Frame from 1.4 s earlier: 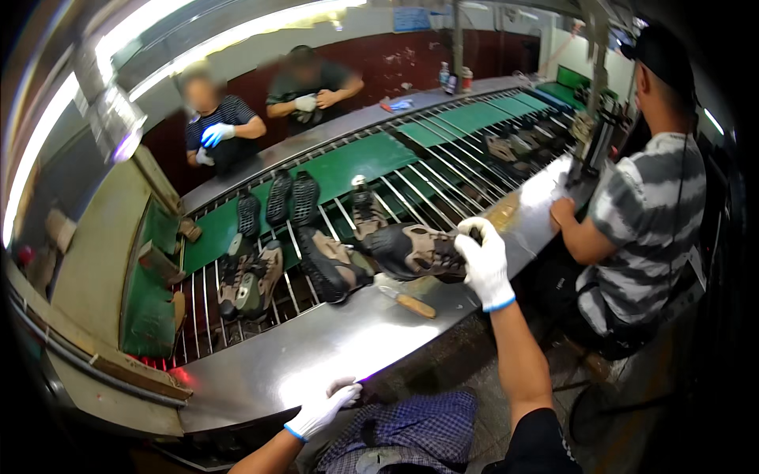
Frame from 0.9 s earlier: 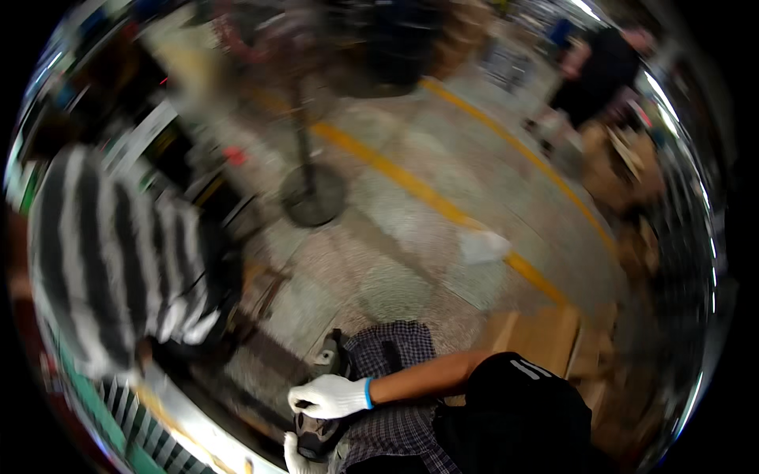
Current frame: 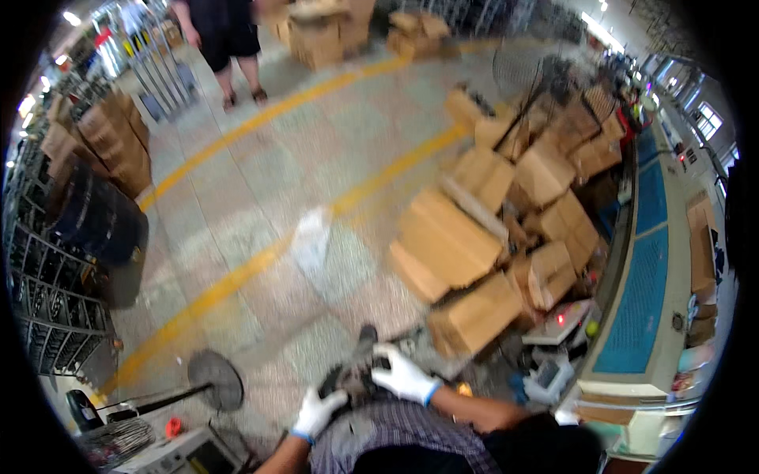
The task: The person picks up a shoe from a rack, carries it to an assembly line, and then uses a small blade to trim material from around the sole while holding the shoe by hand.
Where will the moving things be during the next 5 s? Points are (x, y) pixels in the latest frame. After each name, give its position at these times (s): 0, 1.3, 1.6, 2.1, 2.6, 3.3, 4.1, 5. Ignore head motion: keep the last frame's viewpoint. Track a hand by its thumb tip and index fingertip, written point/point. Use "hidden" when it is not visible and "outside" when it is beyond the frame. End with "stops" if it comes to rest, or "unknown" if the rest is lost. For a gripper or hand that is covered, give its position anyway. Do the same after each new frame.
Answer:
taupe and black hiking shoe with sole: (353, 379) (400, 62) (437, 52) (456, 58) (507, 32) (534, 23) (552, 21) (553, 6)
left hand: (345, 400)/(331, 384) (367, 56)/(359, 60) (363, 51)/(359, 56) (407, 25)/(402, 28) (464, 23)/(462, 26) (527, 19)/(526, 27) (543, 20)/(551, 25) (551, 8)/(549, 10)
right hand: (372, 376)/(376, 352) (416, 65)/(420, 70) (449, 54)/(454, 57) (465, 61)/(466, 63) (512, 34)/(516, 35) (533, 19)/(534, 19) (555, 33)/(556, 35) (575, 63)/(575, 65)

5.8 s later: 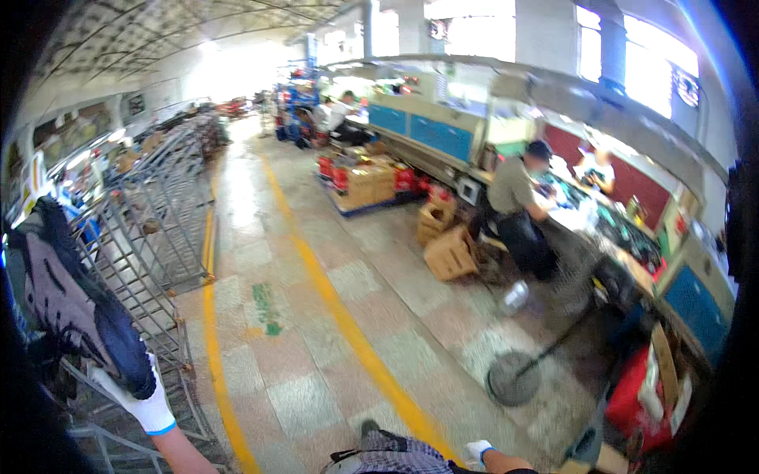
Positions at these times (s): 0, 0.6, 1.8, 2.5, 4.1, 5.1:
taupe and black hiking shoe with sole: (74, 302) (126, 213) (179, 147) (191, 131) (183, 125) hidden
left hand: (104, 370)/(88, 356) (140, 247)/(137, 242) (181, 166)/(182, 166) (188, 142)/(190, 142) (225, 123)/(228, 119) (261, 192)/(262, 193)
right hand: (454, 459)/(458, 455) (332, 291)/(335, 291) (286, 219)/(288, 221) (275, 193)/(275, 194) (257, 190)/(257, 193) (261, 171)/(265, 173)

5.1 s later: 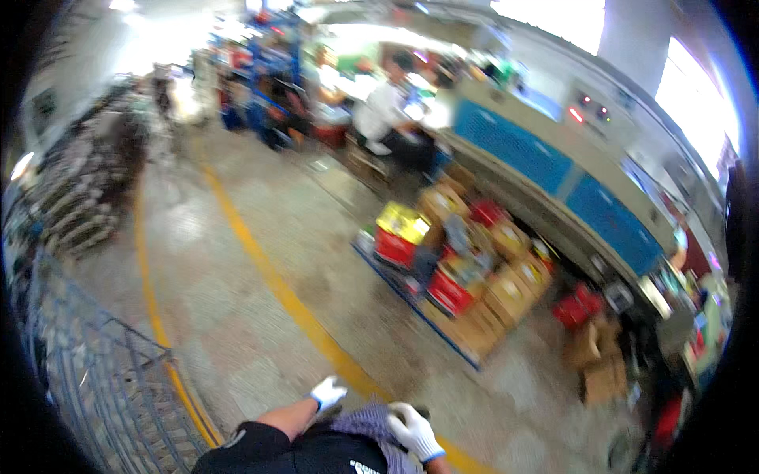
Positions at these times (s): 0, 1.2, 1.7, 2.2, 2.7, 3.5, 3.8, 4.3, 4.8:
left hand: (344, 391)/(335, 376) outside outside unknown

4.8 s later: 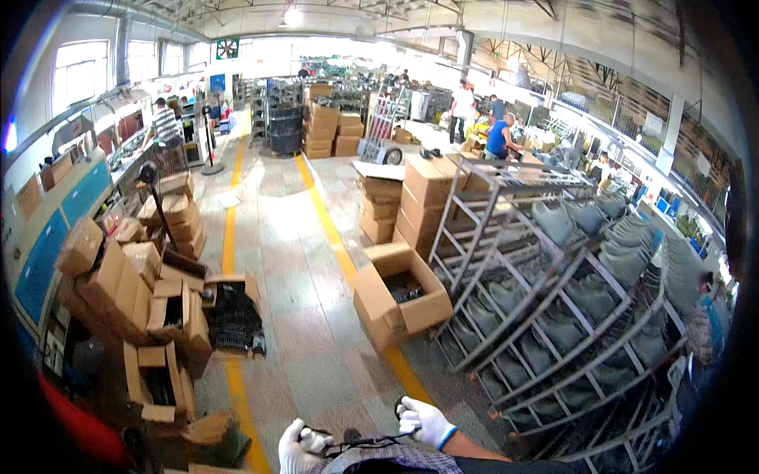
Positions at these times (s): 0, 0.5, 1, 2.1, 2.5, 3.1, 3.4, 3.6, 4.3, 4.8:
left hand: (296, 419)/(300, 438) (277, 283)/(273, 293) (267, 198)/(262, 203) (222, 162)/(221, 168) (196, 163)/(192, 166) (151, 154)/(147, 154) (139, 164)/(135, 164) (131, 164)/(127, 165) (114, 165)/(112, 165) (114, 169)/(111, 171)
right hand: (406, 400)/(400, 410) (369, 280)/(363, 285) (307, 215)/(315, 224) (278, 167)/(278, 169) (229, 147)/(232, 148) (167, 140)/(165, 141) (144, 148)/(144, 150) (134, 152)/(133, 152) (124, 164)/(123, 162) (128, 152)/(129, 152)

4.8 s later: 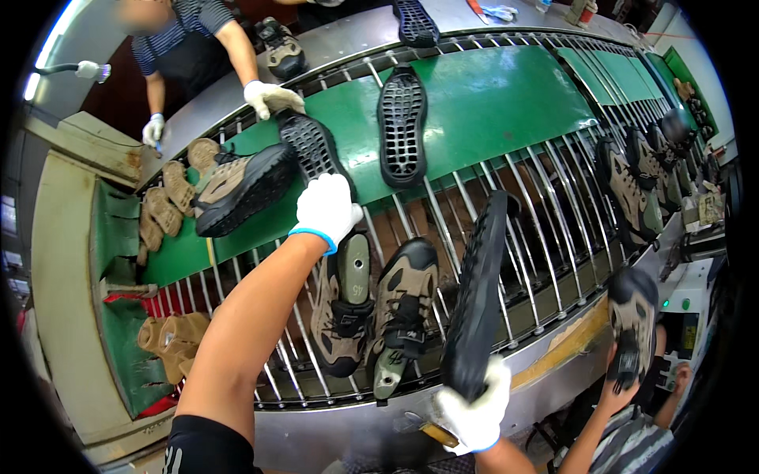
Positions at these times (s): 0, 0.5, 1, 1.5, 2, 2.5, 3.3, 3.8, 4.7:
black rubber sole: (478, 294) (346, 357) (301, 421) (298, 429) (298, 429) (298, 429) (298, 429) (298, 429) (313, 400)
black rubber sole: (313, 152) (264, 212) (221, 408) (234, 441) stops
taupe shoe upper on green last: (342, 306) (342, 306) (342, 306) (342, 306) (342, 306) (358, 273) (384, 416) outside (397, 454)
taupe shoe upper on green last: (402, 314) (402, 314) (402, 314) (406, 318) (414, 319) (416, 331) stops
left hand: (352, 210)/(334, 196) (262, 304)/(255, 291) (256, 456)/(246, 459) (283, 473)/(266, 468) (290, 454)/(277, 450) (293, 445)/(281, 437) (294, 452)/(286, 450) outside (288, 388)/(280, 369)
right hand: (442, 389)/(463, 378) (376, 444)/(377, 439) (325, 469)/(320, 465) (381, 339)/(443, 306) (404, 331)/(452, 297) (344, 270)/(397, 249) (426, 430)/(399, 399) outside (414, 470)/(374, 451)

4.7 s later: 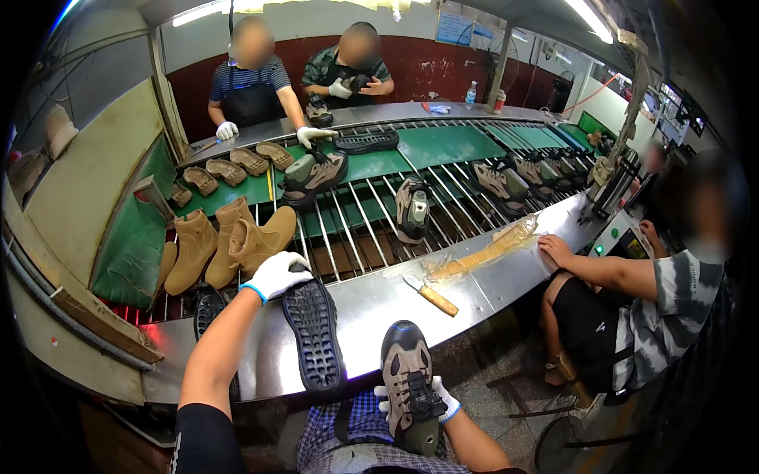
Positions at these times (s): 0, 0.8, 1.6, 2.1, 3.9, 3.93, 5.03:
black rubber sole: (314, 332) (361, 394) (351, 387) (352, 389) (351, 411) (355, 410) (391, 401)
taupe shoe upper on green last: (410, 386) (417, 416) (398, 420) (401, 422) (388, 430) (394, 428) (417, 419)
left hand: (309, 277)/(303, 264) (381, 359)/(381, 350) (377, 351)/(377, 354) (383, 357)/(379, 361) (332, 401)/(354, 375) (336, 399)/(362, 370) (394, 365)/(410, 353)
right hand: (439, 376)/(384, 382) (442, 392)/(384, 402) (420, 404)/(378, 409) (418, 406)/(380, 405) (413, 426)/(376, 416) (415, 425)/(380, 413) (453, 405)/(394, 416)

